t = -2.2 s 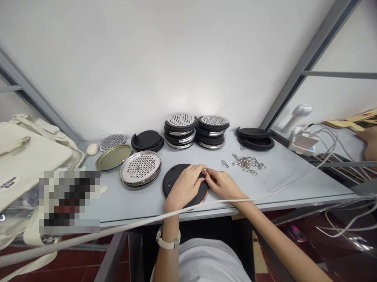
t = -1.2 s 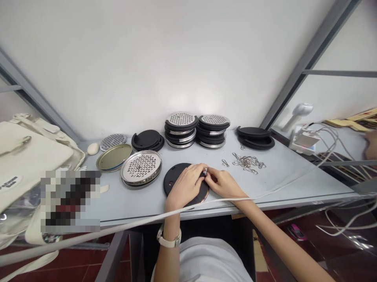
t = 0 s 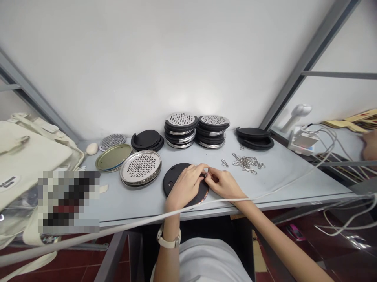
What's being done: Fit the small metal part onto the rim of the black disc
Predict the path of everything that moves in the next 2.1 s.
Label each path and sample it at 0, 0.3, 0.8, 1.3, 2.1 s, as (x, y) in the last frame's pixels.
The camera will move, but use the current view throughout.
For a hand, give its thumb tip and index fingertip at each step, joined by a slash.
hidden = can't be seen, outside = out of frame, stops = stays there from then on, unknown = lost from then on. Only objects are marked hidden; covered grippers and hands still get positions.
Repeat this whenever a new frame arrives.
right hand: (207, 176)/(211, 182) (208, 172)/(209, 178) (205, 172)/(203, 175) (206, 174)/(206, 179) (206, 175)/(205, 179)

